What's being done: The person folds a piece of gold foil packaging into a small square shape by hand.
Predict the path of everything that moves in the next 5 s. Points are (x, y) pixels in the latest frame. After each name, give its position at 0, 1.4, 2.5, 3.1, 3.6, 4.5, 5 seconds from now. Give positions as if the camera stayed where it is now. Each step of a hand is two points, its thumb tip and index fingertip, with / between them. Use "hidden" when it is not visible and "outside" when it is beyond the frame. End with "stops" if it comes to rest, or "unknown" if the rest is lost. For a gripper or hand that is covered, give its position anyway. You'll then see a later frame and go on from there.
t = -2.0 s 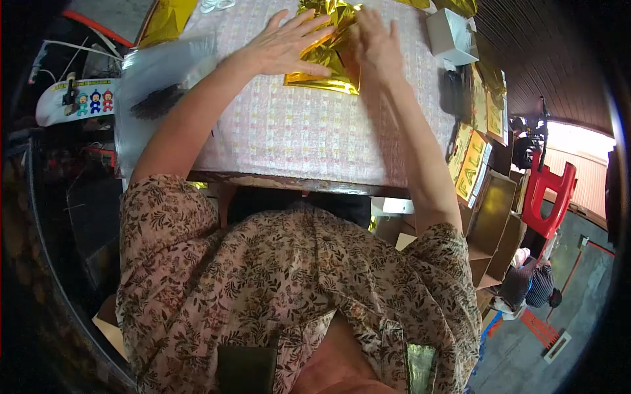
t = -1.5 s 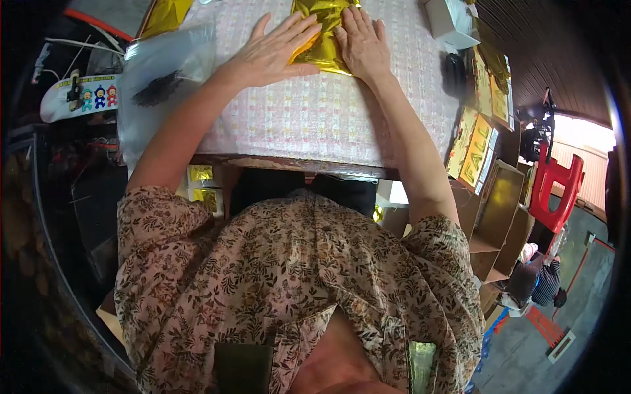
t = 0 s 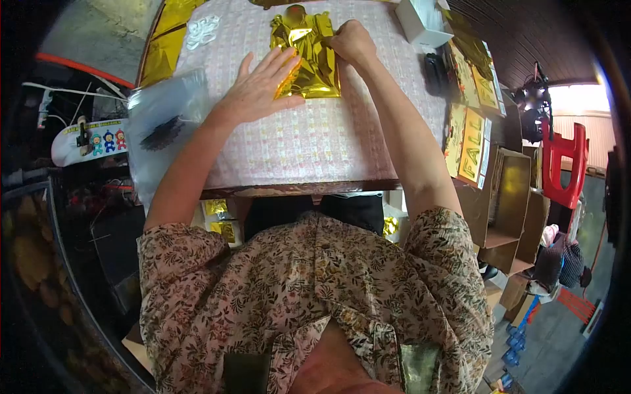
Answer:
gold foil balloon: (306, 57) (320, 105) (318, 108) (321, 109) (320, 97) (324, 97) (327, 97)
right hand: (323, 39)/(335, 39) (355, 121)/(351, 111) (349, 93)/(343, 81) (347, 101)/(340, 82) stops

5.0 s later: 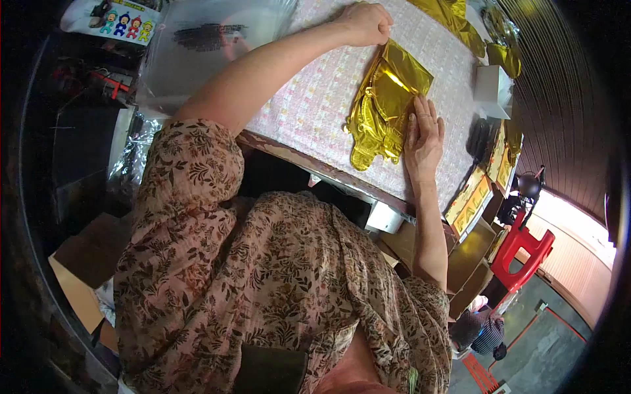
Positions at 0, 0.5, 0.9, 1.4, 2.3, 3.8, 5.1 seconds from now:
gold foil balloon: (389, 100) (388, 100) (386, 107) (383, 111) (391, 108) (391, 108) (386, 111)
left hand: (381, 37)/(379, 36) (378, 35)/(376, 33) (417, 63)/(432, 54) (396, 87)/(418, 75) (396, 88)/(420, 76) (399, 84)/(422, 77) (422, 88)/(442, 73)

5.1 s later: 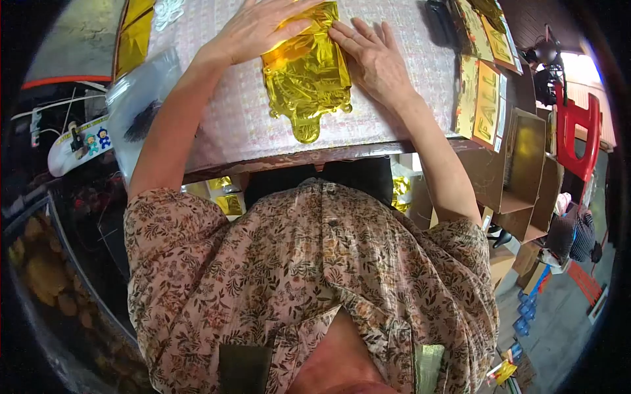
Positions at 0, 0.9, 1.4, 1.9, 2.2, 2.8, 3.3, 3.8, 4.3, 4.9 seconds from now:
left hand: (310, 25)/outside (317, 36)/(340, 21) (315, 41)/(333, 18) (251, 62)/(245, 55) (270, 88)/(252, 84) (266, 88)/(256, 87) (267, 88)/(254, 87) (267, 83)/(250, 69) (323, 45)/(344, 22) (324, 44)/(342, 19)
right hand: (347, 55)/(333, 29) (336, 112)/(322, 80) (351, 61)/(332, 54) (356, 58)/(333, 51) unknown

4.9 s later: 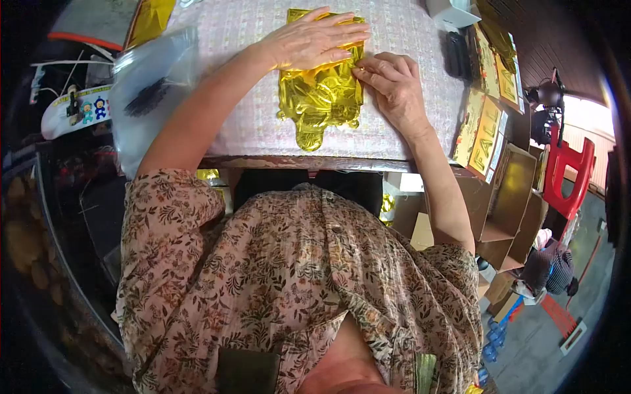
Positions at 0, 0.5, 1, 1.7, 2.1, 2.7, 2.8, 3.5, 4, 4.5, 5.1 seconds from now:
gold foil balloon: (321, 77) (321, 76) (326, 53) (325, 45) (323, 64) (323, 46) (324, 43) (324, 45) (322, 45) (322, 45) (323, 52)
left hand: (345, 55)/(368, 35) (267, 79)/(301, 65) (299, 79)/(314, 65) (297, 62)/(291, 61) (286, 79)/(300, 57) (293, 65)/(288, 57) (297, 66)/(289, 59) (296, 60)/(281, 61) (290, 61)/(275, 64) (292, 64)/(271, 69) (297, 85)/(281, 58)
right hand: (367, 81)/(358, 71) (370, 81)/(358, 71) (378, 82)/(363, 67) (361, 74)/(366, 69) (365, 78)/(361, 70) (355, 76)/(359, 72) (354, 77)/(358, 65) (353, 77)/(359, 76) (354, 73)/(360, 76) (353, 73)/(361, 71) (361, 82)/(361, 70)

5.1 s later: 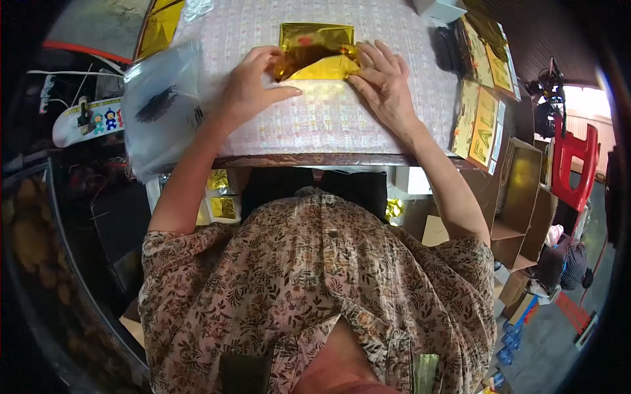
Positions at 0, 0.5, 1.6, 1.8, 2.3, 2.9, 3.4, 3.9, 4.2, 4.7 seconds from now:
gold foil balloon: (317, 55) (321, 71) (315, 71) (318, 71) (318, 63) (317, 60) (316, 59) (317, 59) (325, 63) (328, 76)
left hand: (294, 87)/(279, 64) (344, 148)/(363, 90) (319, 122)/(329, 102) (328, 121)/(332, 82) (335, 93)/(332, 89) (321, 84)/(320, 78) (331, 89)/(331, 78) (322, 96)/(318, 95) (324, 88)/(316, 93) (331, 81)/(322, 84)
right hand: (354, 81)/(354, 70) (357, 88)/(350, 74) (351, 88)/(348, 81) (352, 88)/(348, 80) (353, 92)/(352, 85) (349, 86)/(352, 82) (346, 84)/(352, 81) (352, 86)/(353, 79) (355, 102)/(359, 93) (351, 103)/(359, 96)

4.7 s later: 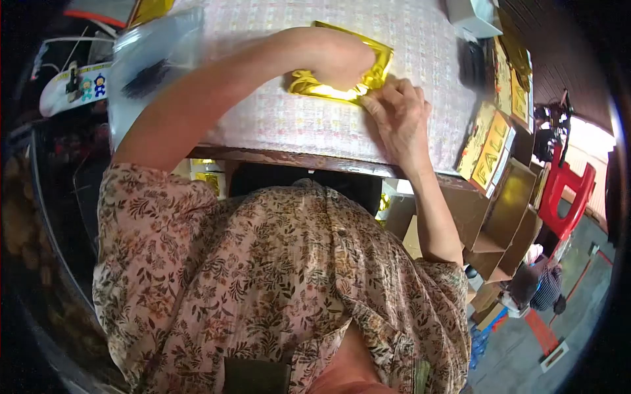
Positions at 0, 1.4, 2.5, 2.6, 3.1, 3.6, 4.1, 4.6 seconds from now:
gold foil balloon: (345, 71) (342, 67) (337, 103) (337, 101) (338, 93) stops
left hand: (348, 78)/(336, 78) (310, 94)/(288, 89) (293, 106)/(300, 62) (293, 102)/(301, 59) (296, 93)/(309, 71) (279, 97)/(292, 78) (287, 85)/(294, 77) (289, 85)/(296, 71)
right hand: (365, 105)/(375, 98) (372, 105)/(375, 104) (371, 133)/(375, 111) (368, 132)/(372, 111) (372, 125)/(368, 114) stops

